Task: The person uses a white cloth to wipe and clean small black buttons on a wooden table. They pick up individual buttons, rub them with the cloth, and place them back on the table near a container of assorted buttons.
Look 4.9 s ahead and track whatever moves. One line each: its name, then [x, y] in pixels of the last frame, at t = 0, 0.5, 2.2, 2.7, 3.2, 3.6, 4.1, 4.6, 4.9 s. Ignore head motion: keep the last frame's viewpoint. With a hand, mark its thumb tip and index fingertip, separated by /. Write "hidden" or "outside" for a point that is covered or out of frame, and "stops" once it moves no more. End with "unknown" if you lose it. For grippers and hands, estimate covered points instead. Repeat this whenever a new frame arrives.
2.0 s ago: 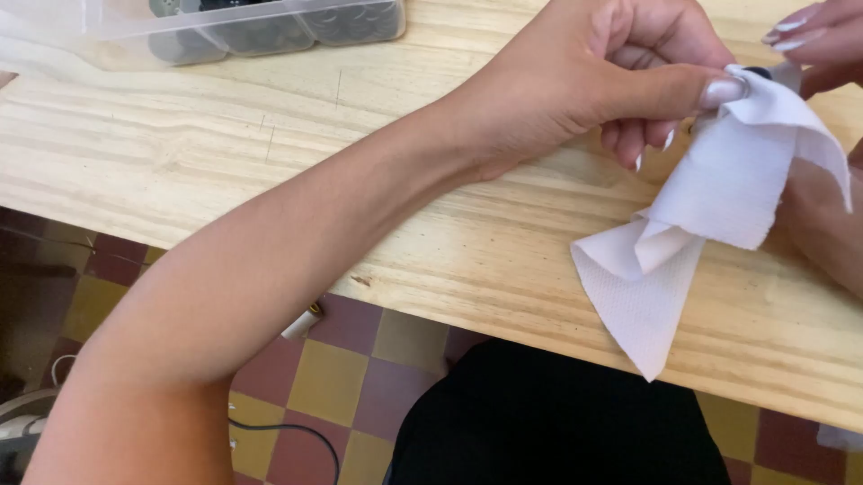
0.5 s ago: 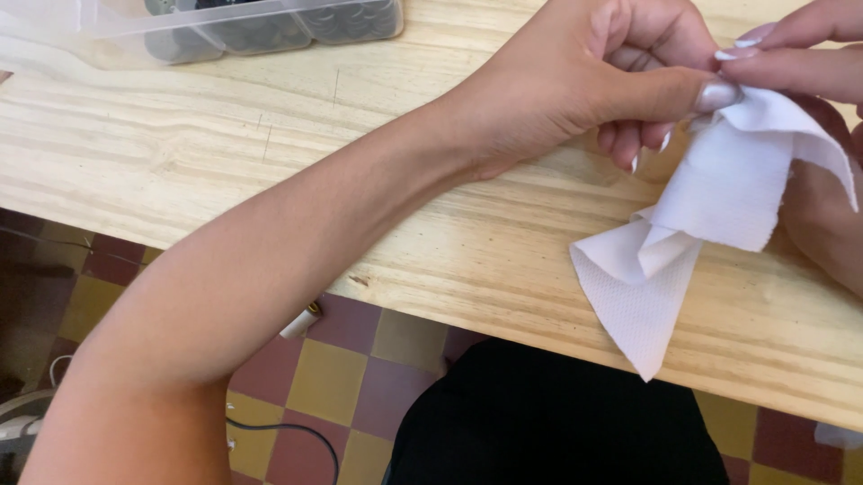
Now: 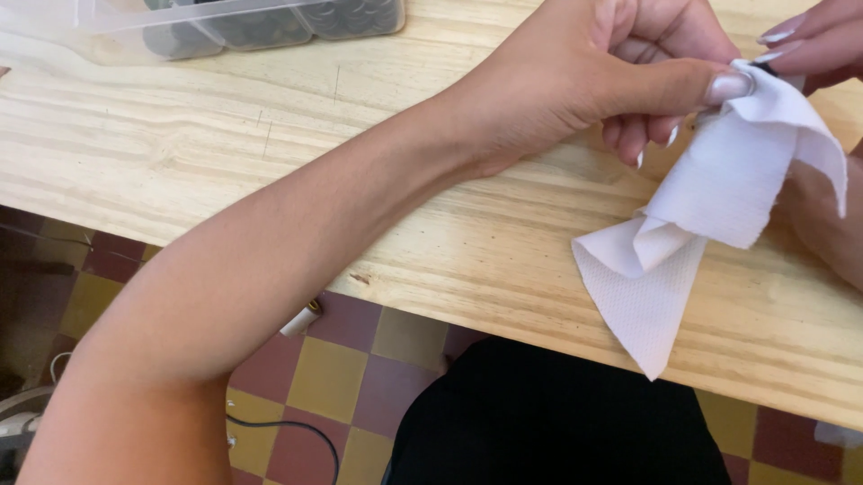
white cloth: [704, 205] [715, 207] [708, 214] [709, 214] [704, 225] [682, 245] [661, 269] [666, 262] [666, 264]
left hand: [740, 87]/[725, 98] [746, 91]/[710, 102] [738, 96]/[720, 104] [736, 97]/[717, 106] [741, 114]/[719, 115] [724, 146]/[708, 143] [704, 193]/[685, 184] [709, 181]/[689, 168] [704, 183]/[683, 166]

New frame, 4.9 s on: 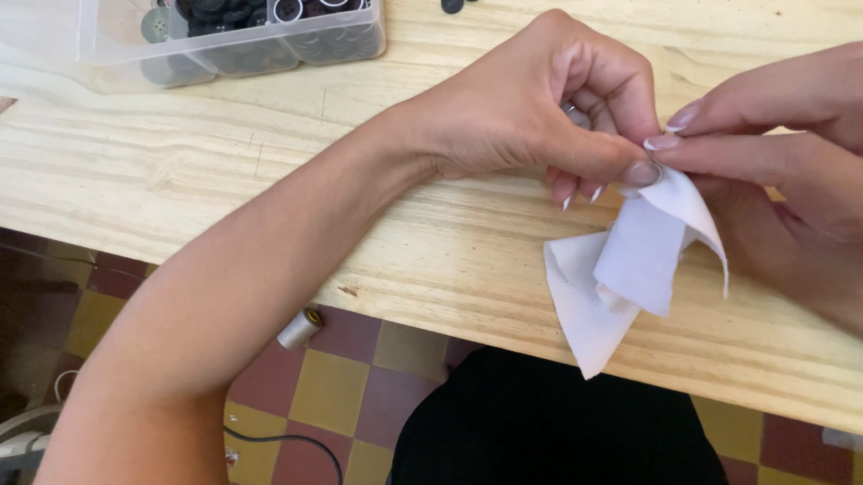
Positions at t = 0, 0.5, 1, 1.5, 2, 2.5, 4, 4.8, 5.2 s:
left hand: [659, 185]/[641, 170] [664, 173]/[638, 160] [663, 171]/[646, 157] [661, 175]/[648, 156] [661, 174]/[644, 158] [662, 167]/[645, 152] [665, 171]/[649, 157] [665, 166]/[646, 147] [660, 165]/[649, 152]
right hand: [652, 158]/[668, 149] [650, 133]/[661, 136] [669, 134]/[664, 138] [670, 131]/[663, 133] [667, 144]/[673, 142] [673, 142]/[672, 135] [660, 153]/[675, 149] [680, 147]/[677, 122] [659, 156]/[668, 127]

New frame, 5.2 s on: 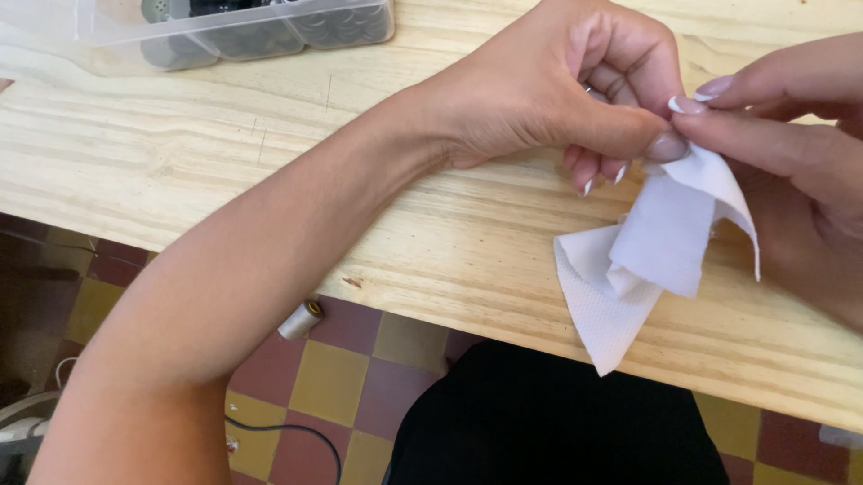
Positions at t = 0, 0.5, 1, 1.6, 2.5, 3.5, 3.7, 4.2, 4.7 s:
white cloth: [651, 247] [646, 245] [653, 239] [662, 231] [600, 224] [605, 226] [604, 218] [605, 203] [567, 199]
left hand: [677, 154]/[665, 140] [681, 153]/[666, 136] [694, 147]/[678, 131] [713, 125]/[708, 115] [725, 88]/[709, 92] [676, 112]/[705, 89] [695, 90]/[701, 81] [688, 59]/[707, 50] [699, 71]/[666, 73]
right hand: [672, 147]/[683, 116] [663, 153]/[678, 117] [686, 143]/[712, 127] [700, 117]/[714, 99] [697, 97]/[719, 76] [694, 90]/[709, 88] [703, 86]/[701, 73] [729, 71]/[711, 46] [723, 83]/[708, 50]

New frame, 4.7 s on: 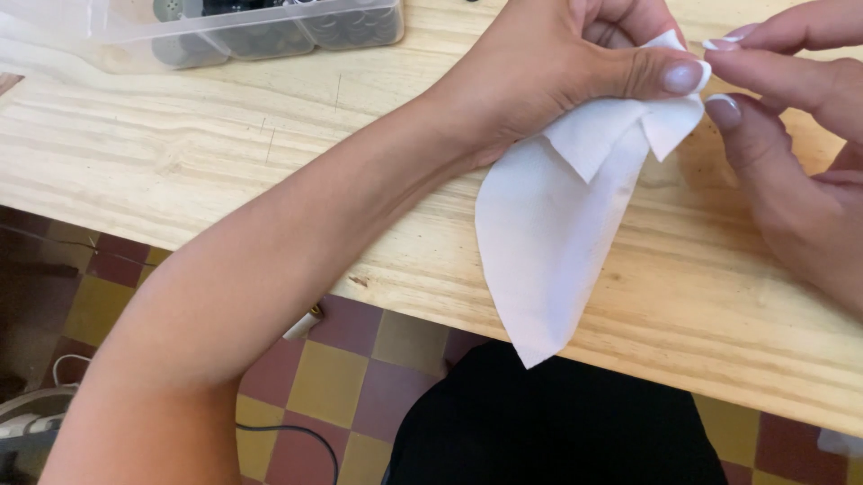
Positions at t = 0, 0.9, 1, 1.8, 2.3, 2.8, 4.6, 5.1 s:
white cloth: [573, 199] [583, 200] [586, 194] [591, 187] [610, 197] [617, 224] [606, 218] [613, 219]
left hand: [706, 75]/[672, 77] [665, 78]/[674, 84] [687, 60]/[679, 73] [711, 71]/[661, 105] [693, 66]/[654, 99] [703, 92]/[657, 96] [680, 27]/[655, 95] [692, 20]/[661, 91]

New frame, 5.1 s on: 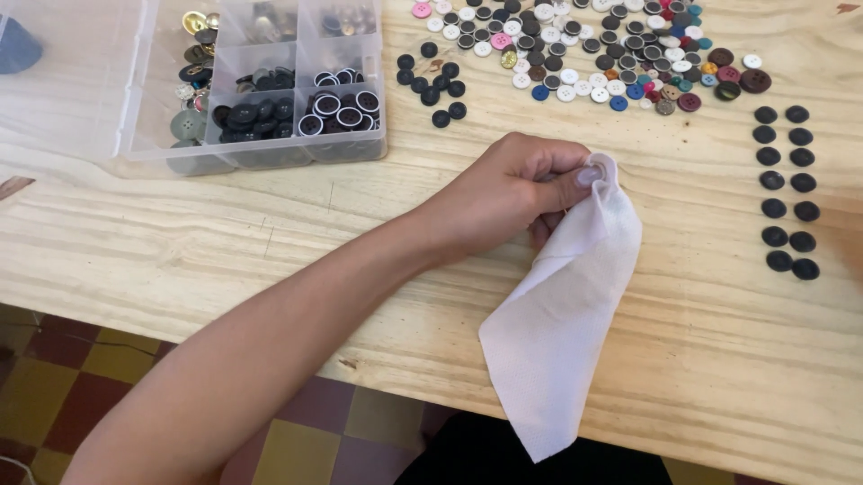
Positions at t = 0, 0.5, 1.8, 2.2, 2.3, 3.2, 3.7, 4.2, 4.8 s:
white cloth: [566, 310] [572, 290] [576, 277] [573, 279] [574, 279] [583, 281] [580, 289] [555, 236] [553, 242]
small black button: [441, 82] [441, 82] [441, 82] [441, 82] [443, 84] [456, 98] hidden hidden hidden
left hand: [603, 172]/[590, 214] [583, 211]/[610, 202] [585, 210]/[614, 204] [578, 206]/[610, 202] [577, 210]/[612, 200] [579, 191]/[595, 202] [585, 196]/[603, 206] [538, 159]/[553, 154] [583, 146]/[564, 144]

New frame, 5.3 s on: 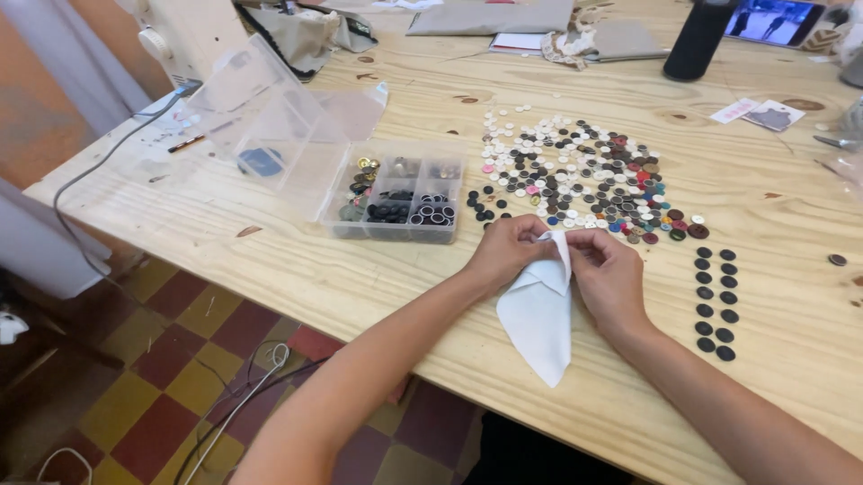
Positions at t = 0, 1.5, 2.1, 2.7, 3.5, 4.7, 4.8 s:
white cloth: [538, 306] [555, 337] [554, 323] [556, 324] [552, 322] [561, 336] [561, 334]
left hand: [565, 250]/[554, 243] [570, 277]/[568, 279] [562, 271]/[563, 277] [559, 271]/[556, 280] [560, 271]/[550, 280] [557, 274]/[573, 270] [559, 271]/[571, 265]
right hand: [564, 247]/[558, 240] [587, 280]/[584, 270] [593, 285]/[574, 265] [590, 287]/[572, 266] [578, 287]/[564, 269] [588, 281]/[570, 252] [593, 280]/[571, 253]

